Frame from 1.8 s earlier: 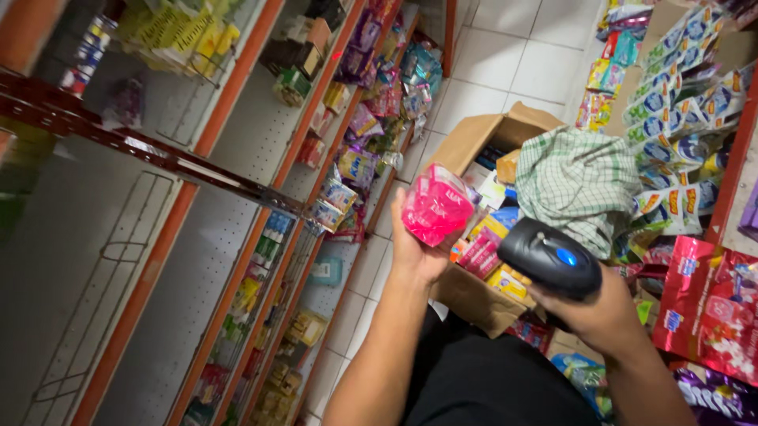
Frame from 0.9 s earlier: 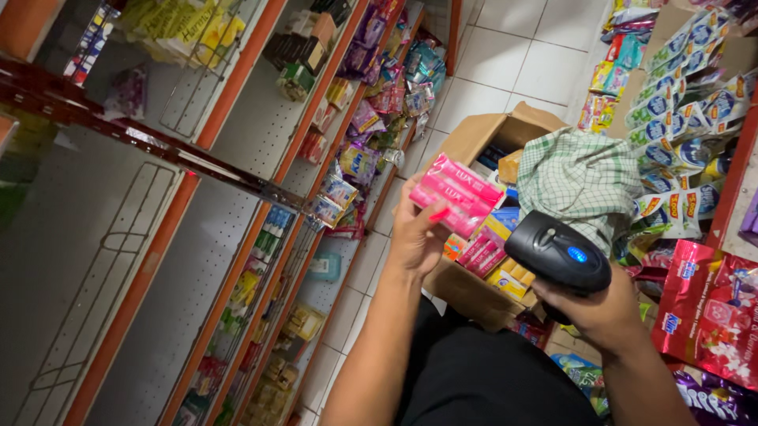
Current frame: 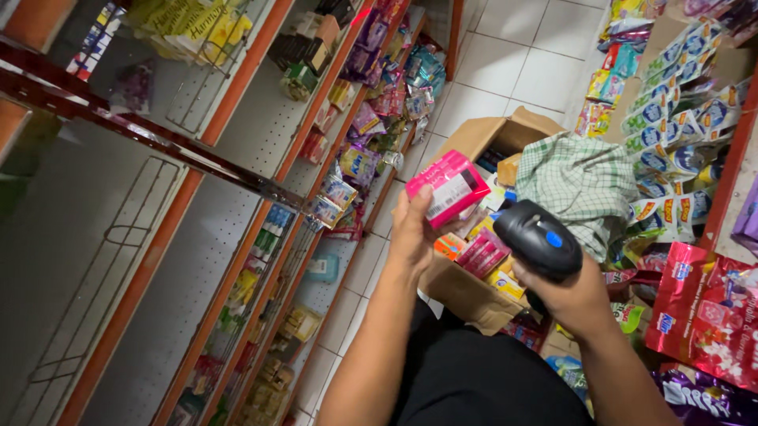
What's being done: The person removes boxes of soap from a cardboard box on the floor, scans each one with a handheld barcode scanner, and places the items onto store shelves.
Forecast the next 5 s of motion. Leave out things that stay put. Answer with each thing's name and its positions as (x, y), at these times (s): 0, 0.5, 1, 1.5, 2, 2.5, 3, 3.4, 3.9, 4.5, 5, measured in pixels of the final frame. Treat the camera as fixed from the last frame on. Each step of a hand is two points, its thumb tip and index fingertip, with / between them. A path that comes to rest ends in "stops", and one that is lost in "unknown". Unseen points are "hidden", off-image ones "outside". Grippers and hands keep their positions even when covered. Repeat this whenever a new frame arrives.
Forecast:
pink Lux soap multipack: (448, 189) (445, 187) (444, 185) (446, 186) (445, 186) (447, 184) (503, 211) (462, 198) (470, 201) (467, 174) (479, 176)
black handheld barcode scanner: (538, 241) (517, 260) (508, 266) (512, 263) (520, 264) (527, 260) (580, 196) (588, 227) (579, 241) (516, 244) (505, 260)
left hand: (425, 188)/(434, 179) (427, 188)/(427, 178) (428, 187)/(425, 183) (431, 187)/(429, 182) (429, 186)/(430, 181) (429, 184)/(430, 179) (445, 204)/(500, 200) (436, 191)/(456, 185) (442, 194)/(452, 186) (429, 181)/(463, 168) (447, 181)/(488, 177)
right hand: (514, 271)/(523, 243) (506, 295)/(513, 254) (500, 309)/(504, 267) (502, 296)/(509, 258) (509, 298)/(518, 261) (514, 296)/(525, 255) (534, 219)/(553, 186) (580, 238)/(559, 234) (619, 250)/(564, 261) (502, 279)/(501, 253) (489, 292)/(500, 252)

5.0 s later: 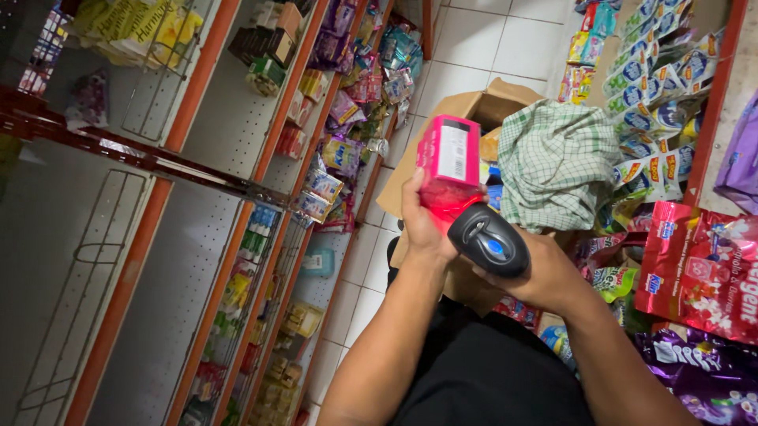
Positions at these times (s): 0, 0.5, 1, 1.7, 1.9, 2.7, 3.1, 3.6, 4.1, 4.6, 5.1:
pink Lux soap multipack: (450, 161) (471, 148) (465, 144) (441, 140) (441, 138) (440, 126) (446, 121) (408, 124) (403, 125) (442, 140) (453, 148)
black handheld barcode scanner: (488, 240) (490, 244) (493, 237) (502, 233) (504, 232) (497, 239) (491, 236) (541, 220) (557, 214) (566, 214) (540, 228)
left hand: (419, 170)/(460, 160) (430, 176)/(437, 146) (422, 181)/(422, 141) (417, 171)/(421, 140) (419, 164)/(427, 134) (426, 162)/(413, 137) (427, 168)/(413, 141) (388, 163)/(383, 142) (408, 165)/(398, 143) (439, 173)/(443, 145) (428, 172)/(447, 147)
right hand: (477, 274)/(483, 233) (474, 271)/(491, 233) (485, 264)/(501, 220) (520, 249)/(494, 222) (530, 230)/(485, 228) (517, 227)/(483, 244) (509, 217)/(474, 233) (592, 183)/(511, 200) (610, 182)/(533, 196) (589, 214)/(555, 206) (542, 244)/(546, 220)

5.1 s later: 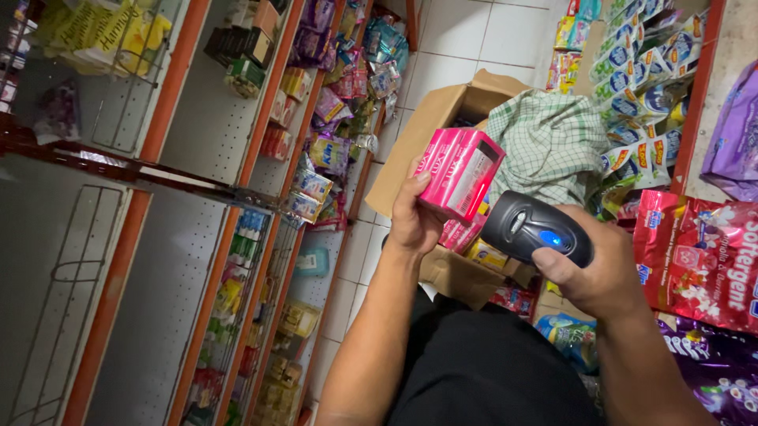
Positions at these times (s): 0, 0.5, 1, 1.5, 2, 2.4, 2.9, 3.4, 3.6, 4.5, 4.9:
pink Lux soap multipack: (459, 174) (466, 175) (437, 198) (406, 190) (400, 195) (398, 192) (345, 214) stops
black handheld barcode scanner: (538, 233) (539, 233) (530, 228) (506, 223) (509, 211) (482, 198) (407, 227) (389, 228) (374, 222) (359, 227) (395, 229)
left hand: (422, 174)/(441, 148) (425, 178)/(444, 152) (423, 212)/(405, 177) (430, 205)/(399, 180) (415, 214)/(388, 193) (425, 209)/(406, 190) (387, 206)/(401, 190) (364, 200)/(371, 186) (339, 194)/(355, 188) (367, 230)/(326, 203) (416, 255)/(361, 224)
right hand: (541, 251)/(543, 224) (538, 252)/(536, 223) (580, 216)/(509, 214) (495, 227)/(496, 234) (497, 217)/(497, 223) (479, 228)/(476, 221) (439, 260)/(427, 228) (422, 294)/(405, 232) (419, 314)/(401, 251) (409, 312)/(409, 257) (407, 305)/(406, 274)

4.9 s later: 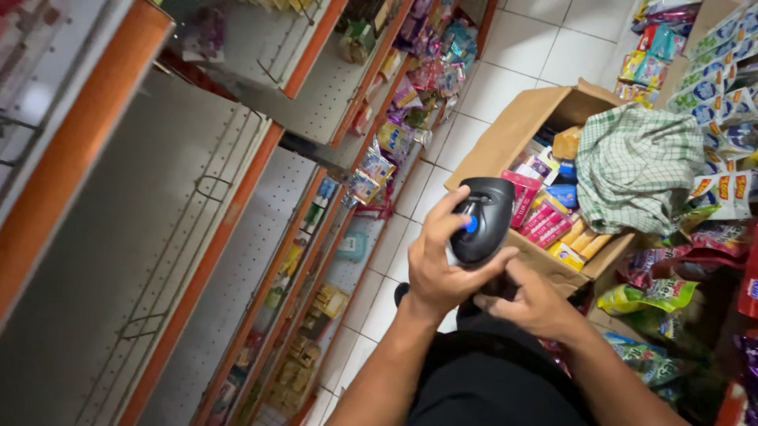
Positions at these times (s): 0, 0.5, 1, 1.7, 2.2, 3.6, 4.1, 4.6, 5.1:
pink Lux soap multipack: (521, 196) (521, 196) (521, 196) (506, 177) (529, 152) (548, 135) (571, 127) (590, 119) (571, 123)
black handheld barcode scanner: (481, 222) (489, 228) (522, 223) (576, 196) (558, 216) (570, 219) (573, 217) (579, 213) (604, 219)
left hand: (514, 249)/(462, 213) (523, 259)/(476, 224) (547, 244)/(520, 206) (496, 208)/(469, 185) (497, 167)/(507, 158) (526, 154)/(527, 139) (546, 158)/(542, 137) (562, 162)/(550, 131) (553, 146)/(550, 125)
right hand: (481, 302)/(480, 271) (482, 309)/(482, 271) (504, 280)/(511, 253) (563, 233)/(560, 222) (563, 258)/(556, 222) (584, 262)/(571, 234) (583, 259)/(571, 211) (588, 257)/(576, 212) (611, 266)/(599, 213)

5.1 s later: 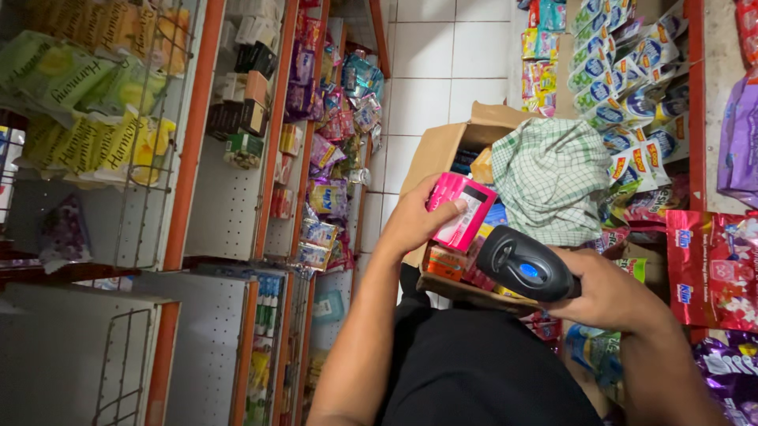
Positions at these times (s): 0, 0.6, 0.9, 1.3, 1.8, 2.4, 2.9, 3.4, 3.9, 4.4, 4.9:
pink Lux soap multipack: (459, 212) (458, 204) (466, 201) (463, 198) (464, 199) (469, 204) (449, 200) (448, 208) (449, 213) (437, 218) (412, 230)
black handheld barcode scanner: (526, 265) (547, 265) (566, 257) (566, 256) (573, 246) (568, 257) (560, 257) (559, 267) (554, 272) (536, 284) (498, 252)
left hand: (463, 204)/(457, 181) (457, 199)/(452, 170) (458, 191)/(455, 152) (462, 202)/(457, 151) (465, 200)/(459, 153) (466, 207)/(467, 163) (412, 193)/(451, 173) (409, 189)/(445, 173) (424, 196)/(450, 181) (443, 214)/(419, 180) (418, 231)/(403, 211)
right hand: (544, 311)/(520, 260) (563, 311)/(545, 276) (560, 298)/(553, 255) (554, 295)/(551, 237) (555, 284)/(560, 246) (554, 286)/(555, 245) (547, 289)/(551, 235) (547, 291)/(546, 252) (548, 291)/(539, 251) (526, 306)/(517, 256) (499, 287)/(499, 269)

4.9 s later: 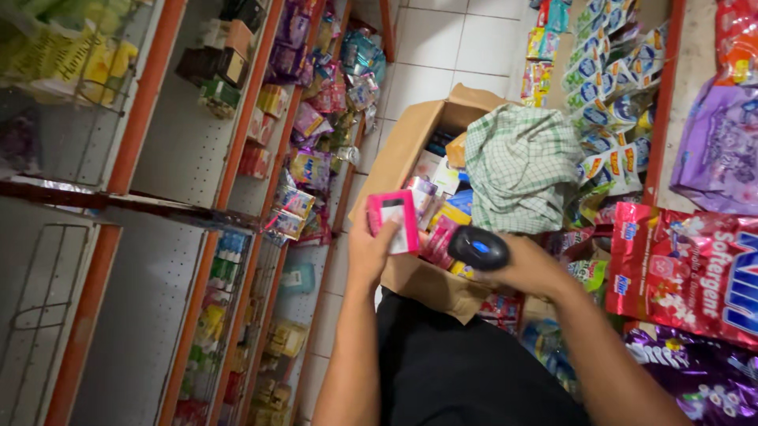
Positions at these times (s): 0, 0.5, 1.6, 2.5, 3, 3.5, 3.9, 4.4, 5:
pink Lux soap multipack: (393, 221) (383, 242) (384, 241) (390, 239) (392, 238) (399, 234) (416, 236) (437, 230) (418, 233)
black handheld barcode scanner: (478, 248) (455, 282) (451, 280) (462, 272) (464, 268) (469, 263) (492, 274) (498, 266) (496, 277)
left hand: (398, 223)/(386, 201) (391, 238)/(378, 220) (392, 236)/(375, 215) (398, 233)/(385, 213) (400, 232)/(387, 214) (407, 231)/(387, 203) (422, 243)/(394, 198) (454, 240)/(406, 189) (431, 239)/(399, 193)
right hand: (476, 284)/(479, 265) (460, 313)/(446, 270) (459, 302)/(445, 270) (464, 301)/(453, 257) (468, 298)/(456, 256) (467, 299)/(464, 253) (504, 325)/(479, 263) (499, 297)/(495, 246) (509, 278)/(483, 258)

